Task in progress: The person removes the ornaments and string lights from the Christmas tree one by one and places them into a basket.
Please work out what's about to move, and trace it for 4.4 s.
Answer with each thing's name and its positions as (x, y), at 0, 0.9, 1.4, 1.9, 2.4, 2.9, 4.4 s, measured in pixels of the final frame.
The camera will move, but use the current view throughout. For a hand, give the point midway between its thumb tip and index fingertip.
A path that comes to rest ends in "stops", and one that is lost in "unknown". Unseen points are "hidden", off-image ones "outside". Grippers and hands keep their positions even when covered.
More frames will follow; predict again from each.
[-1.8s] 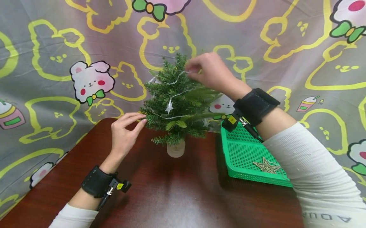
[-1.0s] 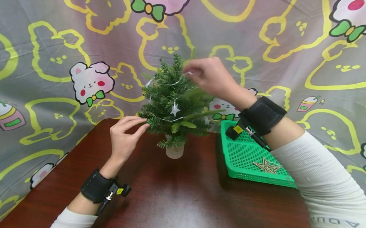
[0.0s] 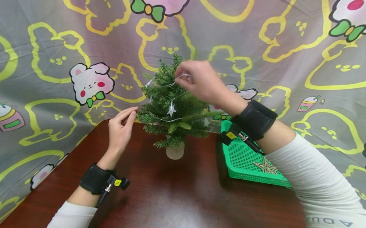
star string lights: (172, 107) (181, 109) (180, 104) (177, 104) stops
left hand: (135, 110) (140, 118) (145, 125) (154, 133) (163, 139) (146, 127) (155, 127)
right hand: (176, 78) (178, 73) (179, 71) (174, 77) (170, 83) (163, 76) (175, 88)

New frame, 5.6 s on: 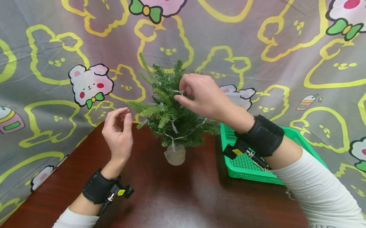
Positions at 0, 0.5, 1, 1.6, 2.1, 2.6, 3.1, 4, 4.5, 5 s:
star string lights: (174, 120) (174, 120) (174, 121) (178, 114) (172, 112) (177, 113) (180, 113) (186, 111) stops
left hand: (128, 111) (124, 102) (128, 104) (126, 111) (127, 118) (131, 127) (134, 133) (148, 147) (135, 138) (137, 117)
right hand: (178, 95) (179, 95) (180, 94) (188, 90) (192, 91) (201, 89) (203, 95) (206, 94) (201, 100) (200, 101)

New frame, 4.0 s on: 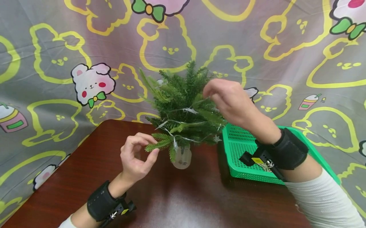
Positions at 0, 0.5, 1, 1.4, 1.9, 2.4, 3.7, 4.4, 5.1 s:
star string lights: (189, 111) (190, 111) (190, 111) (191, 111) (192, 112) (194, 115) (192, 125) stops
left hand: (151, 146) (139, 137) (139, 116) (148, 118) (150, 124) (154, 130) (165, 141) (169, 143) (170, 145)
right hand: (209, 93) (204, 99) (203, 101) (205, 103) (208, 104) (214, 103) (220, 100) (222, 106) (219, 120)

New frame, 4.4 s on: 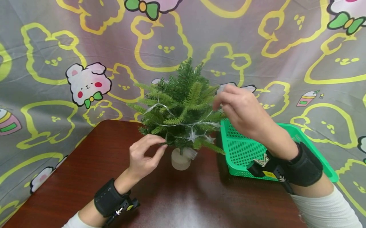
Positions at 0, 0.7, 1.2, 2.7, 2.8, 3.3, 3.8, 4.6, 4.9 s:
star string lights: (191, 124) (191, 123) (191, 124) (192, 125) (193, 124) (193, 123) (190, 123) (183, 118) (183, 118)
left hand: (165, 143) (166, 145) (166, 145) (143, 124) (144, 125) (145, 128) (146, 131) (153, 141) (155, 145)
right hand: (219, 105) (216, 119) (216, 119) (211, 118) (212, 119) (211, 121) (210, 130) (213, 120) (214, 129)

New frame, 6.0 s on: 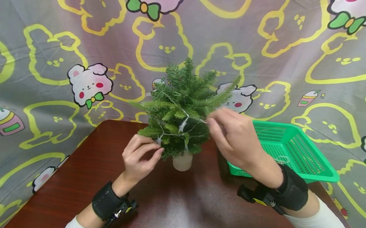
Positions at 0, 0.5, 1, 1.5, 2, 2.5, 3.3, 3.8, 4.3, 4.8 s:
star string lights: (185, 122) (185, 119) (188, 118) (187, 119) (192, 118) (191, 107) (189, 100) (188, 103) (187, 97) (185, 101)
left hand: (160, 148) (156, 147) (136, 128) (143, 130) (146, 136) (156, 145) (163, 151) (164, 151) (169, 154) (167, 154)
right hand: (209, 122) (200, 119) (200, 114) (203, 111) (206, 108) (207, 105) (209, 102) (210, 104) (209, 89) (201, 101)

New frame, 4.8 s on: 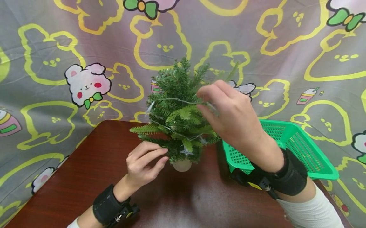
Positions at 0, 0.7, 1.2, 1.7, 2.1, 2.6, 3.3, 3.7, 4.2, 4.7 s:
star string lights: (183, 101) (182, 98) (181, 98) (182, 98) (183, 102) (179, 105) (177, 110) stops
left hand: (166, 154) (134, 130) (141, 134) (141, 140) (148, 148) (158, 156) (166, 160) (164, 159) (139, 134) (139, 125)
right hand: (198, 101) (197, 97) (198, 97) (203, 96) (211, 94) (204, 107) (201, 107) (205, 102) (206, 101) (200, 104)

